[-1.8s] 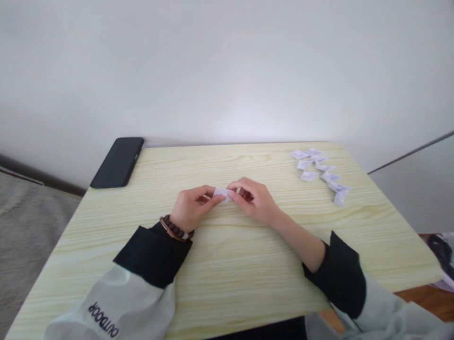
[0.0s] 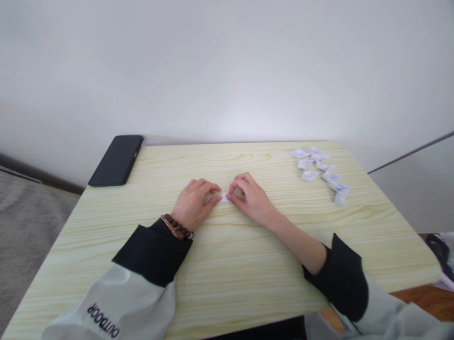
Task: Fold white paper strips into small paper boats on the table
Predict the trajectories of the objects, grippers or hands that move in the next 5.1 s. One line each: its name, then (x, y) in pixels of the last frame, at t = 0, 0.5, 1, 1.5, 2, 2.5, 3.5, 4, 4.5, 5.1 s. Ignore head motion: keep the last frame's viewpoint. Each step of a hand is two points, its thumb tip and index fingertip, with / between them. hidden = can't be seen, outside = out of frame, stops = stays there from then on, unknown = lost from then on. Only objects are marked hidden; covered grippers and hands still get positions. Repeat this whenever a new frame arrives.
folded white paper: (223, 197) (225, 197) (225, 196) (225, 193) (222, 192) (221, 197) (221, 200) (221, 206) (219, 203) (218, 197)
left hand: (220, 196)/(220, 192) (221, 198)/(220, 197) (221, 198)/(224, 196) (221, 196)/(223, 195) (226, 196)/(222, 188) (225, 202)/(217, 218) (227, 204)/(220, 219) (221, 195)/(214, 216) (225, 200)/(218, 219) (227, 202)/(218, 221)
right hand: (229, 196)/(230, 193) (227, 201)/(224, 198) (229, 199)/(225, 197) (228, 196)/(228, 198) (230, 194)/(232, 201) (229, 200)/(236, 213) (228, 207)/(227, 216) (228, 212)/(237, 222) (226, 210)/(230, 219) (227, 205)/(228, 216)

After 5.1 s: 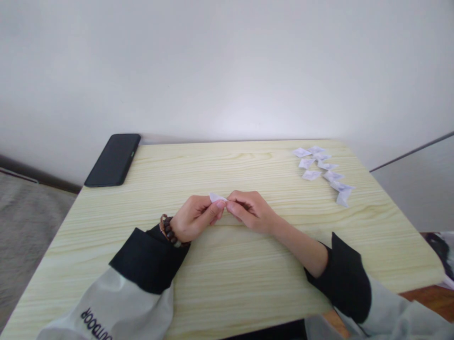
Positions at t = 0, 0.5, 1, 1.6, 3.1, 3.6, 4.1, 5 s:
left hand: (226, 204)/(217, 223) (222, 190)/(220, 192) (227, 197)/(225, 193) (226, 197)/(224, 192) (233, 201)/(234, 201) (229, 197)/(228, 192) (226, 193)/(225, 199) (232, 205)/(228, 207)
right hand: (227, 206)/(228, 217) (232, 200)/(233, 208) (225, 207)/(226, 210) (228, 200)/(232, 208) (228, 202)/(236, 210) (232, 200)/(230, 194) (231, 197)/(231, 201) (227, 201)/(229, 202)

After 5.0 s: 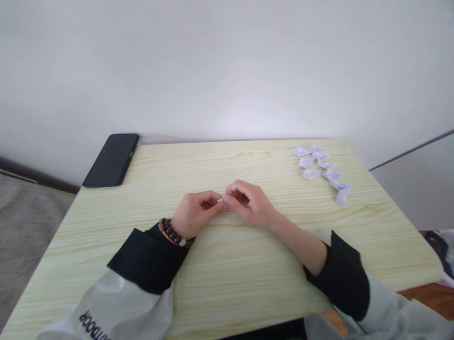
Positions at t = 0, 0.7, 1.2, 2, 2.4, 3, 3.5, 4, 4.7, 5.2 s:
left hand: (231, 205)/(227, 206) (230, 199)/(228, 201) (226, 201)/(223, 197) (225, 197)/(222, 200) (219, 200)/(217, 196) (218, 201)/(217, 198) (218, 200)/(216, 202) (215, 202)/(216, 202) (214, 200)/(215, 194) (217, 200)/(217, 200)
right hand: (226, 200)/(228, 202) (225, 194)/(228, 199) (227, 199)/(229, 207) (223, 205)/(224, 209) (226, 202)/(227, 197) (224, 202)/(223, 202) (224, 201)/(224, 202) (222, 203)/(224, 202) (221, 202)/(221, 193) (220, 200)/(218, 198)

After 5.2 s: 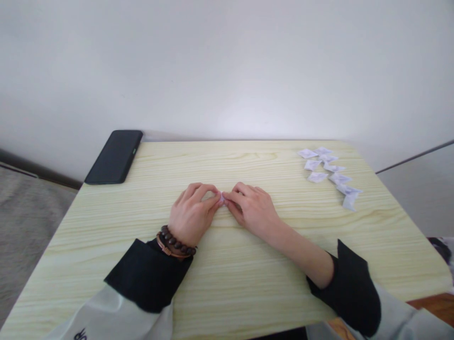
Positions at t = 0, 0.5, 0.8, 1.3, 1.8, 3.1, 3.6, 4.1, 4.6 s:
left hand: (223, 201)/(222, 201) (221, 201)/(217, 206) (220, 200)/(218, 192) (220, 198)/(221, 197) (222, 197)/(221, 195) (222, 199)/(223, 198) (217, 190)/(216, 188) (214, 190)/(213, 188) (216, 200)/(223, 193)
right hand: (226, 202)/(223, 199) (226, 202)/(229, 205) (226, 200)/(226, 197) (225, 200)/(224, 192) (226, 198)/(228, 200) (229, 199)/(226, 201) (234, 192)/(231, 192) (234, 201)/(221, 196) (226, 203)/(228, 203)

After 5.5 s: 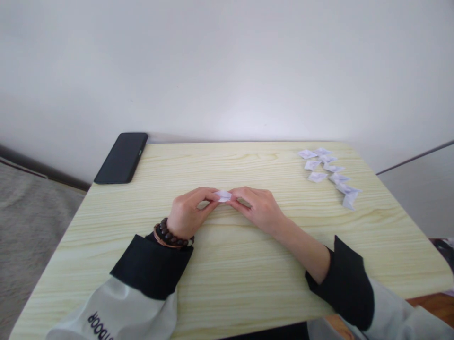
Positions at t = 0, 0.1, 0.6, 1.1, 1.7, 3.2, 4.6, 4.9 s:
right hand: (229, 203)/(230, 204) (229, 203)/(231, 204) (230, 203)/(231, 205) (229, 197)/(236, 196) (231, 198)/(229, 199) stops

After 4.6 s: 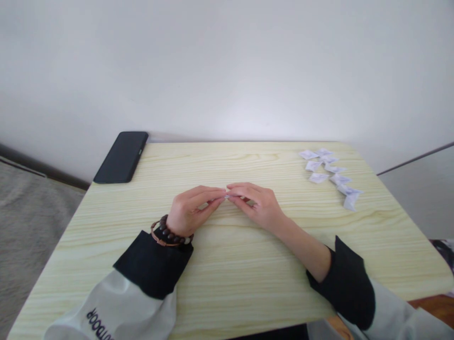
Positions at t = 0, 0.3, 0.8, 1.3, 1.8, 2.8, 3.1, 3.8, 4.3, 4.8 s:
left hand: (222, 201)/(229, 198) (225, 198)/(225, 197) (226, 198)/(225, 197) (226, 196)/(222, 192) (225, 200)/(226, 193) (219, 202)/(228, 203) (214, 208)/(229, 205) (208, 214)/(224, 205) (217, 207)/(223, 205) (223, 202)/(223, 199)
right hand: (233, 200)/(226, 198) (230, 199)/(227, 200) (229, 200)/(227, 198) (231, 205)/(228, 201) (233, 200)/(228, 196) (233, 198)/(232, 199) (230, 198)/(233, 199) (237, 195)/(237, 198) (238, 194)/(235, 190) (232, 198)/(234, 194)

